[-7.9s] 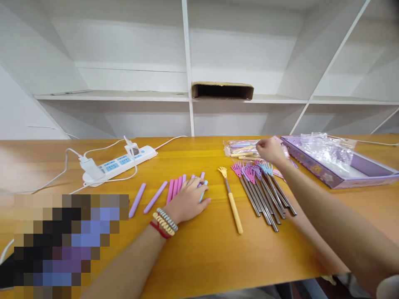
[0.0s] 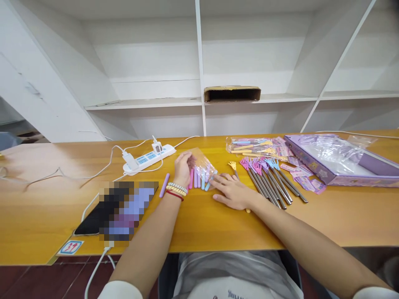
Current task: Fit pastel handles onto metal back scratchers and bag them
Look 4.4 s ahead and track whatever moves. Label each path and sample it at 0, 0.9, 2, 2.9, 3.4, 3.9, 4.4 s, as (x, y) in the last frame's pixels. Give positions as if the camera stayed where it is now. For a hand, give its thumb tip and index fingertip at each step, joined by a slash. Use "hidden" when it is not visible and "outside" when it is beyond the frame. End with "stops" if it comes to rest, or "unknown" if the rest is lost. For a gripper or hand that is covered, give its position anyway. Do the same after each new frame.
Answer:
yellow back scratcher: (241, 187) (236, 172) (236, 171) (235, 170) (231, 167) (228, 169) (224, 170)
clear plastic bag: (203, 164) (209, 165) (209, 160) (209, 156) (213, 159) (215, 160) (211, 159)
left hand: (192, 154)/(191, 156) (211, 158)/(205, 155) (212, 159)/(212, 162) (200, 154)/(208, 157) (217, 161)/(214, 156) (207, 154)/(211, 159) (222, 164)/(220, 167)
right hand: (216, 197)/(210, 182) (225, 176)/(233, 177) (233, 169)/(240, 177) (233, 168)/(241, 175) (233, 169)/(239, 168) (231, 174)/(235, 166) (228, 179)/(229, 171)

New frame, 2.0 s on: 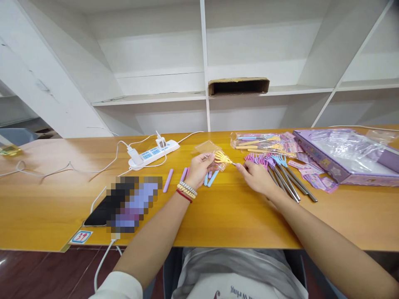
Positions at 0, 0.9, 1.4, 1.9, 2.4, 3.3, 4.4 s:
yellow back scratcher: (240, 167) (240, 166) (236, 163) (233, 165) (228, 166) (217, 161) (219, 156)
left hand: (216, 155)/(216, 157) (204, 149)/(212, 152) (220, 157)/(218, 151) (211, 150)/(215, 155) (225, 160)/(224, 163) (224, 162)/(225, 166) (232, 165)/(231, 167)
right hand: (237, 165)/(245, 174) (238, 164)/(245, 171) (238, 165)/(244, 164) (236, 170)/(239, 162) (232, 176)/(233, 167) (230, 189)/(234, 172) (231, 178)/(234, 180)

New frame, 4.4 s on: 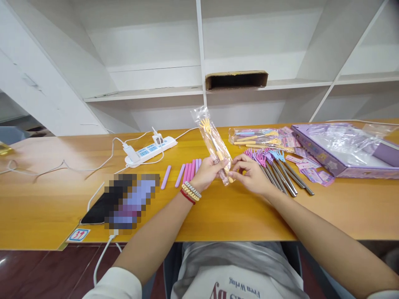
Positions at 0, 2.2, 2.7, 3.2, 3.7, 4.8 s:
yellow back scratcher: (217, 151) (239, 153) (244, 165) (246, 166) (245, 164) (244, 164)
clear plastic bag: (213, 145) (242, 149) (246, 163) stops
left hand: (229, 160)/(228, 163) (227, 178)/(227, 162) (231, 187)/(235, 172) (229, 186)/(234, 172) stops
right hand: (229, 173)/(232, 175) (291, 149)/(297, 154) (268, 142)/(263, 139) (280, 138)/(280, 139) (285, 137)/(288, 136) (284, 138)/(287, 136)

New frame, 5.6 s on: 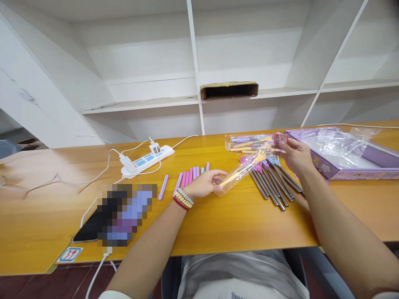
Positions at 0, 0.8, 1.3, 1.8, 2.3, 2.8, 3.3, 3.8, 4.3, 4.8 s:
pink label card: (281, 140) (282, 140) (286, 140) (281, 144) (282, 143) (281, 145) (274, 144) (281, 143) (287, 141) (292, 138)
right hand: (279, 142)/(277, 139) (280, 143)/(279, 141) (282, 146)/(282, 139) (282, 147)/(282, 146) (281, 144)/(283, 142) (284, 145)/(284, 147) (266, 146)/(261, 143) (277, 142)/(276, 144) (282, 140)/(285, 146) (288, 137)/(291, 140)

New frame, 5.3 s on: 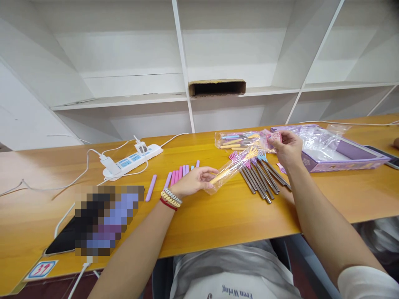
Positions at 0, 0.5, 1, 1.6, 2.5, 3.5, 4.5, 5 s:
yellow back scratcher: (234, 167) (234, 167) (235, 168) (232, 166) (233, 164) (233, 141) (240, 135) (240, 135)
clear plastic bag: (236, 165) (236, 166) (237, 166) (233, 165) (234, 163) (236, 140) (242, 136) (242, 136)
pink label card: (274, 139) (270, 142) (268, 144) (264, 147) (255, 142) (262, 133) hidden hidden
left hand: (216, 188)/(219, 174) (215, 188)/(219, 174) (215, 188)/(219, 174) (212, 185)/(215, 173) (214, 185)/(217, 172) (215, 141)/(214, 139) (227, 132)/(226, 134) (213, 140)/(213, 138)
right hand: (268, 140)/(276, 135) (268, 145)/(274, 137) (266, 142)/(269, 142) (265, 149)/(268, 144) (257, 145)/(257, 139) (259, 136)/(262, 134) (283, 126)/(281, 130) unknown

